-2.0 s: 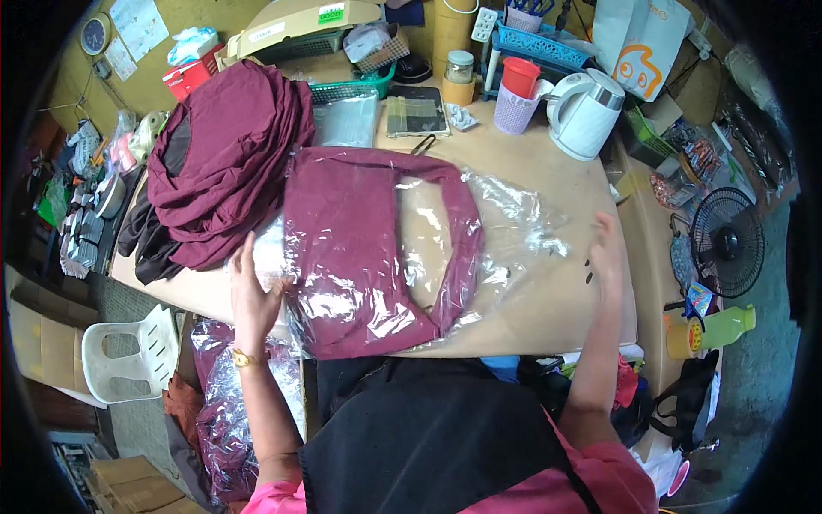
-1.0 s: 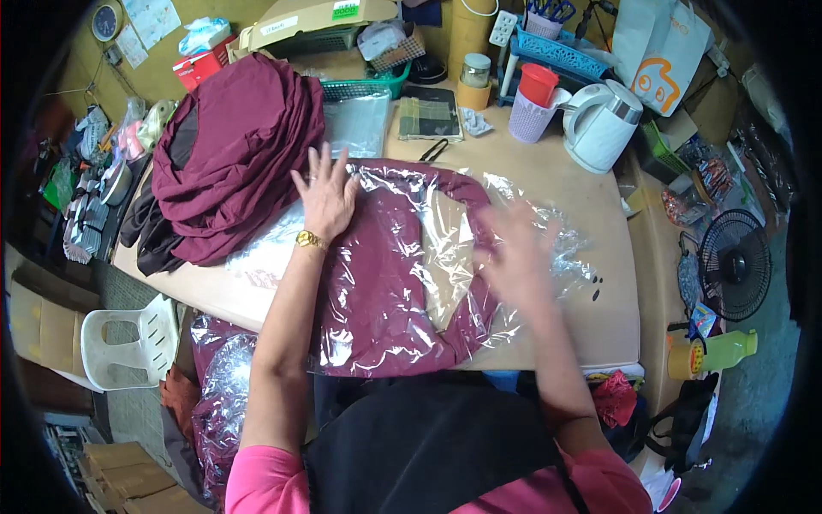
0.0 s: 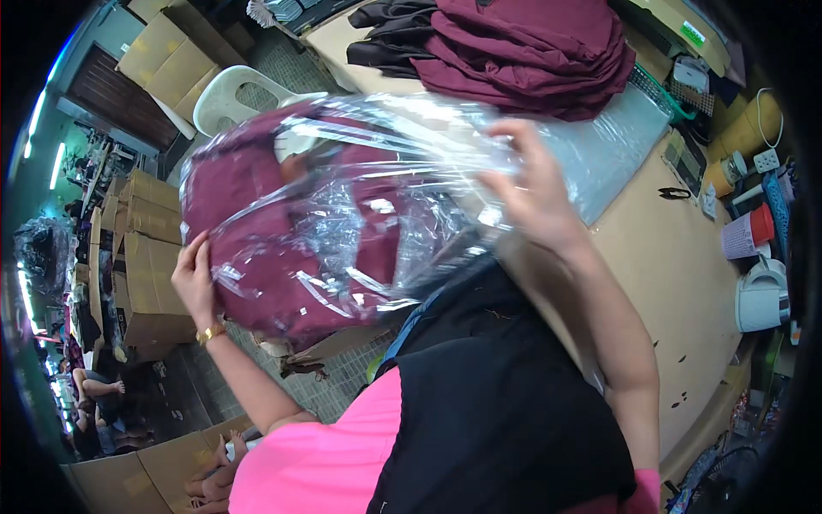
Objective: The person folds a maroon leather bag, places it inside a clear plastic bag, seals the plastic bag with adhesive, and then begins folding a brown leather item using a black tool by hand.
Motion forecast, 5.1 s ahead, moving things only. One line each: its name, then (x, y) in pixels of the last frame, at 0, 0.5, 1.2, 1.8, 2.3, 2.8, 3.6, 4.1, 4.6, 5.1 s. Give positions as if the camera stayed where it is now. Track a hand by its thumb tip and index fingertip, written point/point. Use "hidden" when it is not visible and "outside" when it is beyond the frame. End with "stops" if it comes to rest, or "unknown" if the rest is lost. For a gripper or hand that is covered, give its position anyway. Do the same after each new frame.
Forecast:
maroon bag in clear plastic wrap: (315, 225) (333, 252) (351, 240) (388, 223) stops
maroon bag with dark brown lining: (529, 32) (529, 32) (529, 32) (526, 23) (522, 24) (577, 129) (610, 249) (630, 311) (624, 315) (623, 325)
black thread snips: (674, 193) (674, 193) (674, 193) (655, 196) (673, 212) (730, 231) hidden hidden (647, 231) (647, 262)
left hand: (209, 240)/(209, 230) (349, 265)/(309, 239) (328, 217)/(308, 208) (546, 39)/(535, 8) outside (673, 226)/(672, 214) (581, 298)/(598, 253) (599, 360)/(623, 333) (625, 201)/(627, 199) (618, 213)/(621, 218)
right hand: (488, 173)/(496, 132) (467, 224)/(461, 208) (642, 296)/(643, 293) (660, 206)/(662, 199) (671, 206)/(678, 214) (716, 206)/(711, 200) (688, 283)/(690, 272) (631, 181)/(639, 182) (633, 224)/(638, 230) (635, 257)/(644, 261)

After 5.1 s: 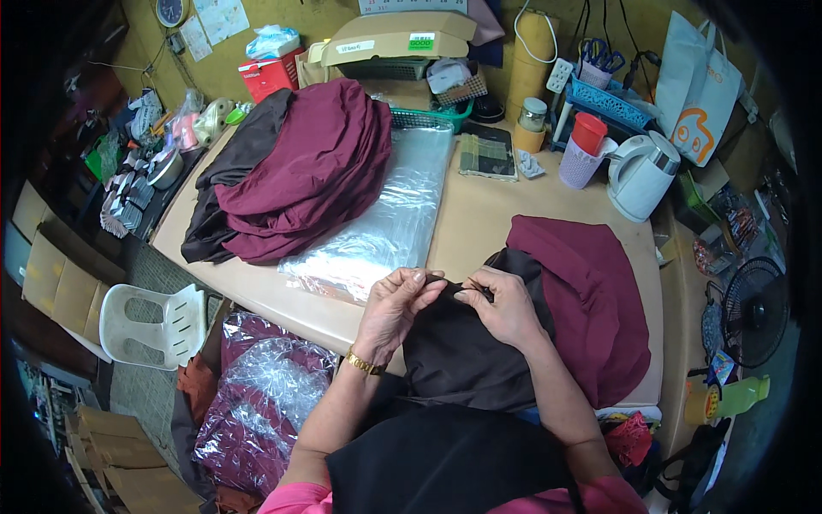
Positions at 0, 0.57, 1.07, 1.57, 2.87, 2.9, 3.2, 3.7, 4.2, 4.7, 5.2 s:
maroon bag with dark brown lining: (520, 328) (533, 320) (535, 318) (520, 316) (531, 295) (531, 295) (524, 285) (523, 275) (530, 271) stops
black thread snips: (470, 289) (484, 284) (482, 276) (523, 246) (583, 208) (587, 205) (540, 182) (488, 254) (505, 232) (471, 336) (472, 334)
left hand: (420, 272)/(427, 271) (447, 269)/(455, 284) (455, 270)/(460, 282) (330, 249)/(328, 233) (357, 277)/(360, 294) (334, 276)/(342, 291) (420, 278)/(410, 259) (405, 280)/(406, 298) (421, 322)/(409, 347) (387, 306)/(391, 315) (416, 321)/(414, 325)
right hand: (461, 290)/(474, 286) (488, 294)/(493, 278) (489, 280)/(499, 280) (497, 236)/(507, 255) (558, 195)/(556, 206) (563, 191)/(560, 202) (522, 179)/(523, 165) (493, 256)/(487, 233) (495, 233)/(497, 221) (452, 352)/(471, 324) (458, 342)/(473, 324)

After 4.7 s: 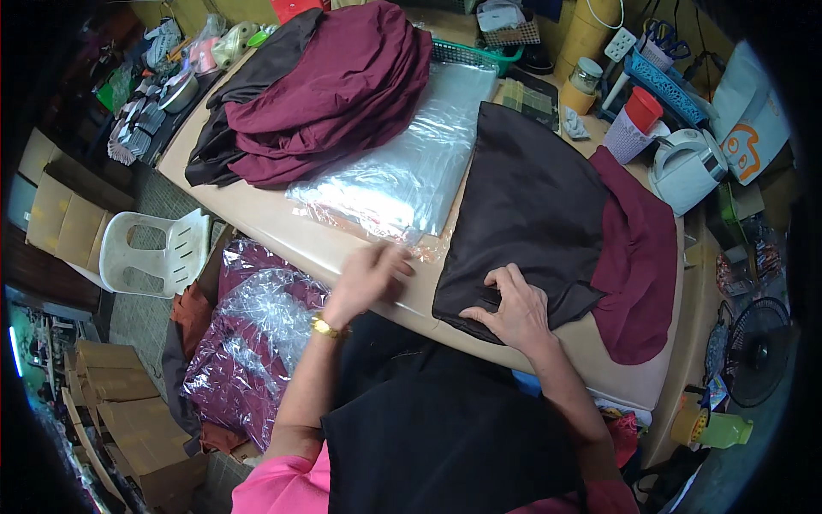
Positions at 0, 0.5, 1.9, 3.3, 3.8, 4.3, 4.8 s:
maroon bag with dark brown lining: (559, 238) (562, 233) (557, 235) (559, 234) (567, 234) (573, 231) (574, 232)
black thread snips: (492, 297) (491, 295) (503, 287) (495, 274) (502, 274) (527, 251) (524, 255)
left hand: (401, 247)/(403, 258) (431, 269)/(427, 273) (419, 261)/(420, 274) (445, 253)/(440, 262) (405, 243)/(418, 286) (439, 280)/(442, 291) (449, 269)/(455, 275)
right hand: (466, 309)/(491, 282) (473, 299)/(492, 282) (488, 280)/(500, 266) (480, 272)/(495, 252) (492, 273)/(504, 253) (518, 242)/(528, 240) (514, 246)/(524, 244)

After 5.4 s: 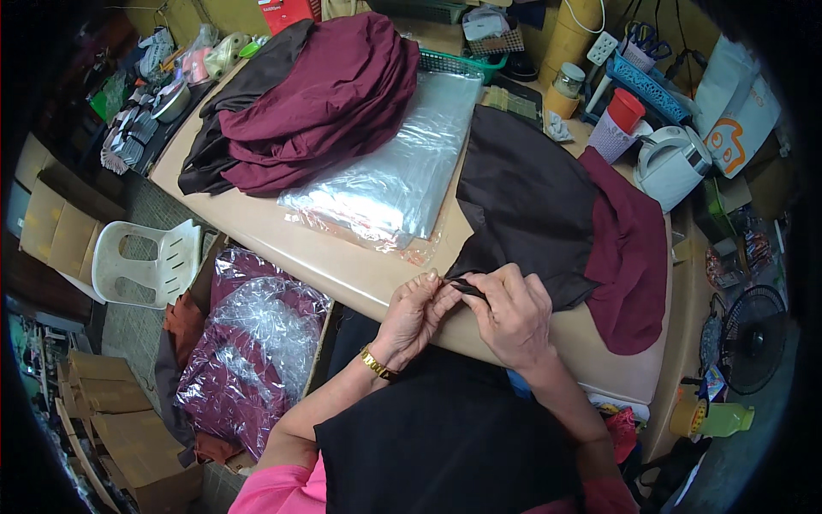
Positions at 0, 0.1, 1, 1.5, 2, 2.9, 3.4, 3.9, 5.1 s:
maroon bag with dark brown lining: (561, 229) (561, 229) (559, 228) (562, 226) (578, 227) (488, 257) (509, 263) (497, 262) (496, 250)
black thread snips: (465, 288) (462, 287) (456, 288) (545, 279) (628, 245) (580, 203) (552, 182) (549, 198) (487, 279)
left hand: (430, 270)/(442, 278) (431, 270)/(442, 278) (439, 278)/(445, 291) (440, 277)/(443, 281) (457, 307)/(449, 308) (392, 313)/(424, 290) (428, 355)/(476, 328) (486, 279)/(485, 249) (466, 251)/(461, 257)
right hand: (472, 294)/(475, 273) (471, 290)/(474, 277) (470, 289)/(478, 298) (521, 277)/(526, 274) (615, 231)/(602, 222) (616, 301)/(609, 307) (532, 186)/(523, 179) (540, 181)/(521, 186) (484, 282)/(498, 268)

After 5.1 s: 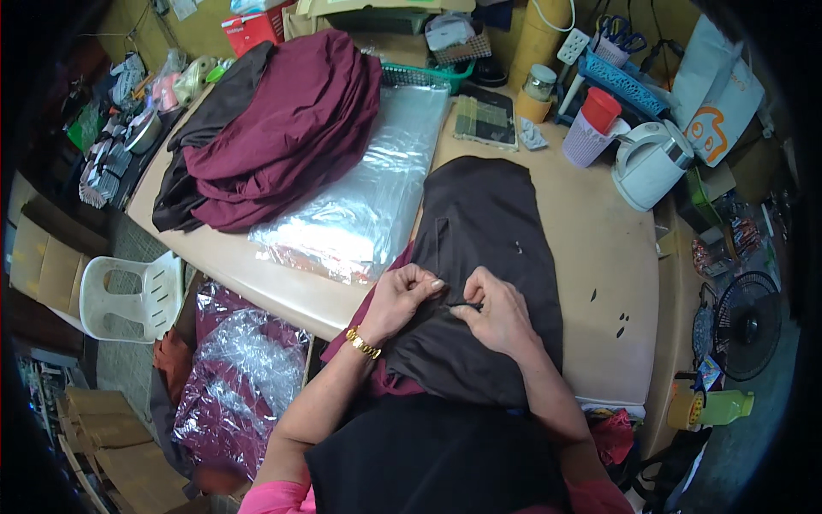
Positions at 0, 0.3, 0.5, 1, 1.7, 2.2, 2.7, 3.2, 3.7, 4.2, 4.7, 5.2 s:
maroon bag with dark brown lining: (469, 276) (472, 286) (472, 286) (478, 292) (474, 284) stops
black thread snips: (462, 306) (552, 211) (548, 191) stops
left hand: (439, 277)/(435, 282) (309, 248)/(339, 214) (355, 333)/(391, 259) (431, 392)/(464, 349) (502, 310)/(499, 241) unknown
right hand: (461, 306)/(474, 291) (550, 221)/(554, 210) (554, 195)/(559, 186) (527, 254)/(531, 239) (503, 281)/(508, 258) (503, 286)/(506, 264) (504, 286)/(506, 267) (505, 287)/(507, 271) (505, 289)/(507, 273) (504, 289)/(505, 271) (506, 288)/(507, 272) (504, 262)/(506, 248)

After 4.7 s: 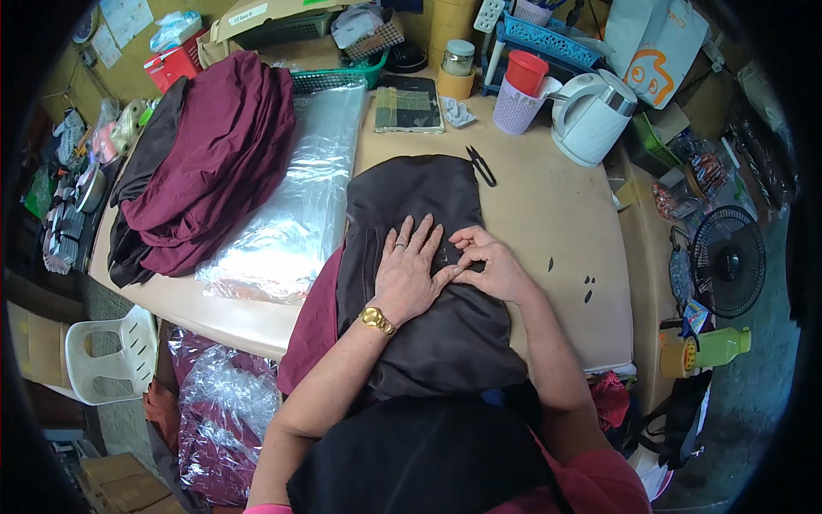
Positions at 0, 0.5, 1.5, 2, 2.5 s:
maroon bag with dark brown lining: (414, 285) (411, 284) (411, 285) (411, 281) (358, 203)
left hand: (456, 265)/(436, 223) (453, 281)/(435, 225) (453, 276)/(439, 228) (290, 252)/(308, 240) (199, 281)/(180, 238)
right hand: (454, 275)/(452, 258) (447, 249)/(446, 234) (462, 230)/(476, 219) (380, 112)/(384, 117) (533, 145)/(548, 109)

